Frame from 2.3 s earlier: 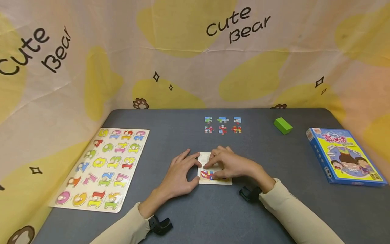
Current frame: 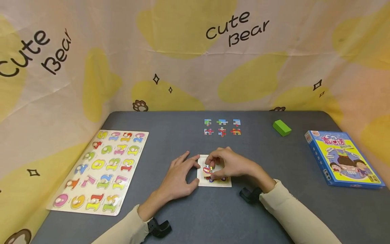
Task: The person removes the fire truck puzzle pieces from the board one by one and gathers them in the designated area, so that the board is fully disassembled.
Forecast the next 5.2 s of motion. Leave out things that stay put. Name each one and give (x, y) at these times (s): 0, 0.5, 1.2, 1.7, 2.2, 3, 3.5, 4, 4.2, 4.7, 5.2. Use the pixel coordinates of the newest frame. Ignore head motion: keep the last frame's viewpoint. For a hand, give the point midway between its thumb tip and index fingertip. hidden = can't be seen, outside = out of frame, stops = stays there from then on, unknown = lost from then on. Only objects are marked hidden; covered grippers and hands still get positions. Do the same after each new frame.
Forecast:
red and white striped puzzle piece: (207, 170) (212, 155) (210, 144) stops
right hand: (206, 173) (210, 158) (209, 145) (209, 145) (208, 143) (209, 142) (212, 155) (211, 175) (211, 177) (213, 177) (214, 179)

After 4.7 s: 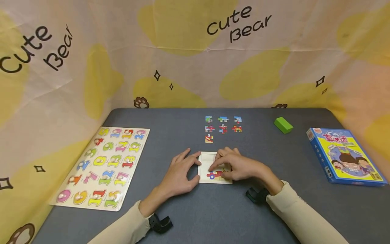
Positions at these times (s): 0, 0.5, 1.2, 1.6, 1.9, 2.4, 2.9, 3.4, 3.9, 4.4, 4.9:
red middle puzzle piece with blue wheel: (214, 175) (214, 175) (214, 175) (213, 175) (214, 174) (215, 170) (216, 167) (223, 155) (226, 144) (224, 141) (224, 141)
right hand: (214, 174) (214, 176) (214, 177) (212, 178) (212, 176) (213, 173) (214, 169) (220, 157) (224, 145) (222, 142) (221, 142)

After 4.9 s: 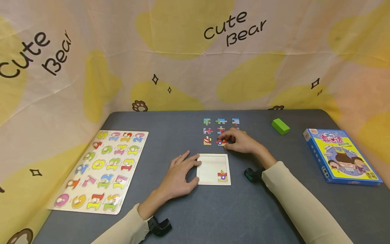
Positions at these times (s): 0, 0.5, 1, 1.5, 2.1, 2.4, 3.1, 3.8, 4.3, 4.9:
right hand: (219, 143) (222, 143) (222, 142) (223, 141) (220, 157) (218, 166) (219, 178) stops

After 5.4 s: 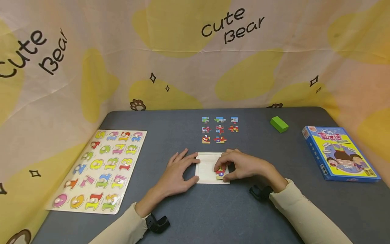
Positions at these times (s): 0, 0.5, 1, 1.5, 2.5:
red and tan corner puzzle piece with wheel: (221, 173) (221, 173) (221, 172) (221, 172) (236, 143)
right hand: (217, 177) (217, 177) (217, 177) (218, 175) (233, 145)

